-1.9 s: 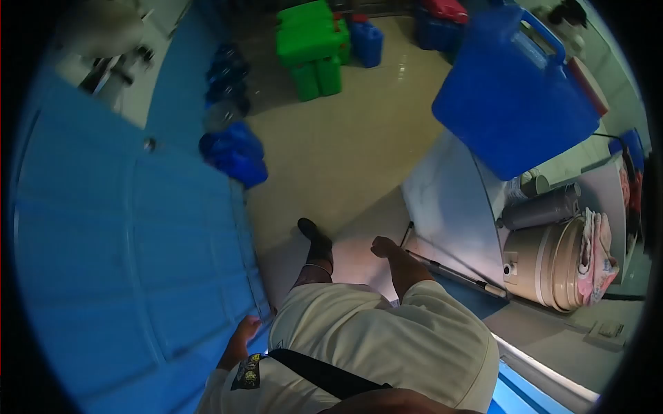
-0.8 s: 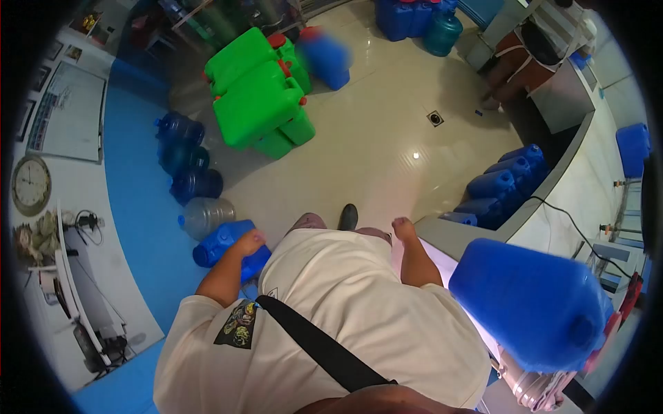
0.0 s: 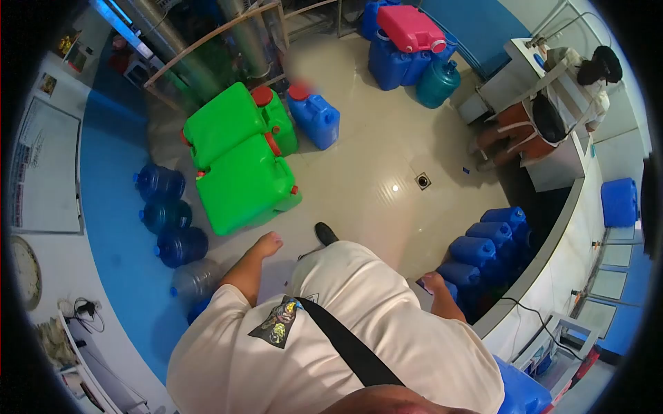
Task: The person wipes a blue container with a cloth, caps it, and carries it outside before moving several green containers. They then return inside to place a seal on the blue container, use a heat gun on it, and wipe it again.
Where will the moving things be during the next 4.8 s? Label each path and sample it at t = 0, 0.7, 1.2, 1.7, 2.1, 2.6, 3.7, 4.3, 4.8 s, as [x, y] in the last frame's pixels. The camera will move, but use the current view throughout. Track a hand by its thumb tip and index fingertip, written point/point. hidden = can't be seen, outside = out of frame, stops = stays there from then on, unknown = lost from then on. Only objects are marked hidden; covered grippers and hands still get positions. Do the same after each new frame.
left hand: [282, 247]/[280, 240] [280, 242]/[277, 241] [297, 227]/[290, 227] [314, 252]/[308, 251] [309, 247]/[304, 246] [306, 240]/[300, 239] [309, 254]/[302, 250] [310, 252]/[304, 250] [311, 257]/[304, 257]
right hand: [420, 279]/[422, 278] [417, 200]/[420, 200] [407, 163]/[408, 163] [414, 163]/[414, 164] [411, 161]/[411, 163] [419, 173]/[421, 175] [408, 176]/[409, 173] [420, 180]/[419, 179] [406, 170]/[408, 172]

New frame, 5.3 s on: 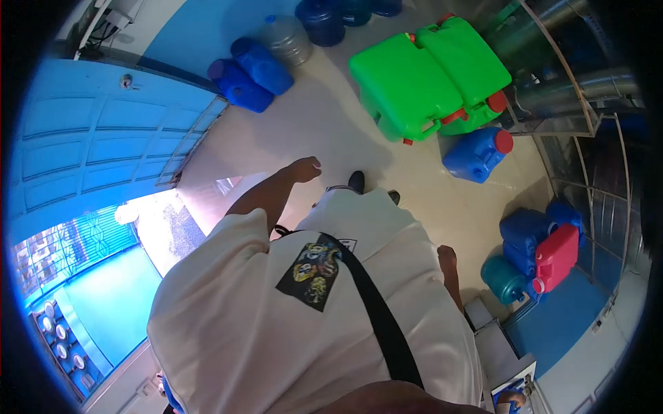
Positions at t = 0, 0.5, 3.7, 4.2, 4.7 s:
blue jerrycan with red lid: hidden [213, 363] [241, 389] [281, 413] outside
left hand: [319, 171]/[319, 166] [292, 199]/[294, 199] outside unknown
right hand: [439, 247]/[437, 249] [455, 199]/[454, 198] [337, 191]/[336, 187] unknown

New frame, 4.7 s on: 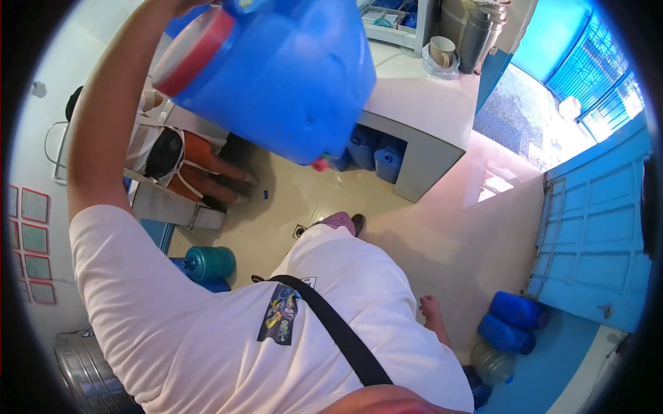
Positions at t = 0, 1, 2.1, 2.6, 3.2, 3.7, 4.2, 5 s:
blue jerrycan with red lid: [275, 81] [260, 18] [259, 4] stops
small blue plastic seal: hidden hidden hidden hidden [391, 14] [320, 0] [321, 13] [313, 8]
left hand: outside outside outside outside outside [314, 6]/[320, 4] [319, 13]/[319, 11] [304, 2]/outside
right hand: [421, 296]/[423, 296] [384, 47]/[386, 45] [403, 12]/[406, 16] [402, 6]/[406, 11] [393, 14]/[399, 15] [328, 4]/outside [327, 8]/[331, 10] [320, 10]/[325, 16]

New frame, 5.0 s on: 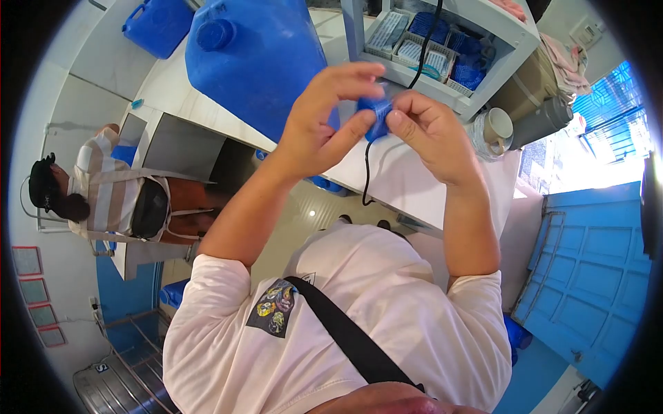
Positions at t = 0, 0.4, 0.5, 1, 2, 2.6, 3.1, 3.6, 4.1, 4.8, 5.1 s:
small blue plastic seal: [375, 117] [377, 108] [373, 100] [357, 91] [207, 37] [201, 32] [214, 33] [213, 40] [206, 36] stops
red and black heat gun: outside outside outside outside outside outside [545, 26] [550, 80] [442, 115] [415, 101] [409, 78]
left hand: [361, 102]/[371, 77] [374, 106]/[380, 92] [368, 102]/[364, 92] [344, 90]/[327, 90] [189, 46]/[187, 39] [218, 40]/[201, 5] [237, 41]/[215, 15] [212, 53]/[228, 17] [188, 51]/[225, 7] [197, 65]/outside [206, 59]/outside
right hand: [387, 122]/[390, 124] [386, 105]/[385, 109] [389, 99]/[389, 103] [370, 93]/[370, 98] outside outside [552, 100]/[529, 43] [553, 147]/[543, 100] [450, 186]/[434, 146] [425, 168]/[405, 121] [421, 149]/[399, 100]

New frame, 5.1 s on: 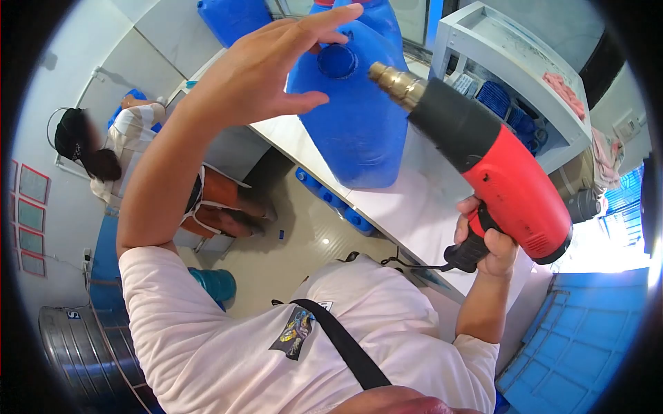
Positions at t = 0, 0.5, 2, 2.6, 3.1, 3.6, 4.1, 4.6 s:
blue jerrycan with red lid: [352, 103] [352, 103] [323, 73] [323, 76] [325, 84] stops
red and black heat gun: [491, 166] [495, 155] [534, 53] stops
left hand: [325, 86]/[363, 9] [361, 89]/outside [280, 20]/[296, 7] [277, 5]/[275, 6] [400, 85]/[398, 65] [480, 393]/[493, 390] [464, 371]/[466, 369] [478, 398]/[476, 397]
right hand: [491, 236]/[478, 184] [504, 231]/[490, 178] [439, 175]/[446, 148] [413, 296]/[416, 289] [376, 370]/[375, 369] [364, 393]/[363, 391] [327, 391]/[326, 388] [335, 413]/[332, 410]

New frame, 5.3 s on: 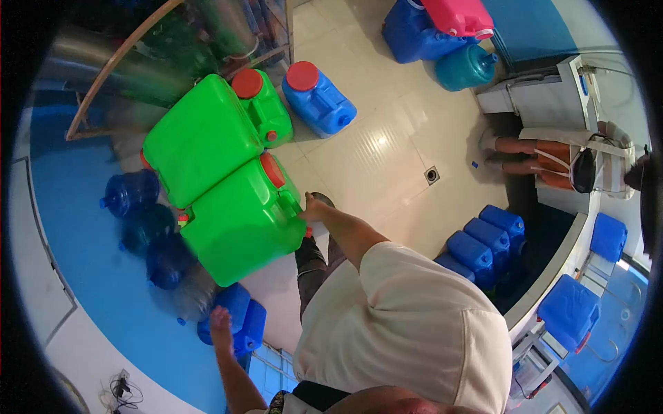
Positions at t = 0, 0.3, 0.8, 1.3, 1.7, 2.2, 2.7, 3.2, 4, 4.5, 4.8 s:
green jerrycan with red lid: [243, 220] [240, 223] [346, 210] [417, 230] [417, 242] [401, 232] [408, 240] [416, 237] [396, 237] [385, 227] [356, 204]
green jerrycan with red lid: [202, 140] [202, 140] [206, 143] [139, 242] [146, 285] [178, 304] [189, 312] [189, 302] [198, 152] [204, 146] [204, 141]
left hand: [225, 315]/[221, 308] [170, 242]/[168, 239] [172, 185]/[173, 186] [132, 307]/[132, 300] [150, 343]/[145, 344] [171, 343]/[167, 343] [182, 346]/[178, 345] [178, 343]/[173, 340] [176, 202]/[173, 199] [176, 191]/[177, 193] [164, 190]/[168, 189]
right hand: [297, 216]/[307, 194] [282, 209]/[288, 209] [426, 228]/[425, 223] [442, 237]/[451, 236] [446, 241]/[454, 235] [431, 236]/[442, 230] [436, 242]/[446, 235] [439, 245]/[449, 238] [422, 257]/[433, 252] [403, 251]/[410, 239] [373, 225]/[374, 213]

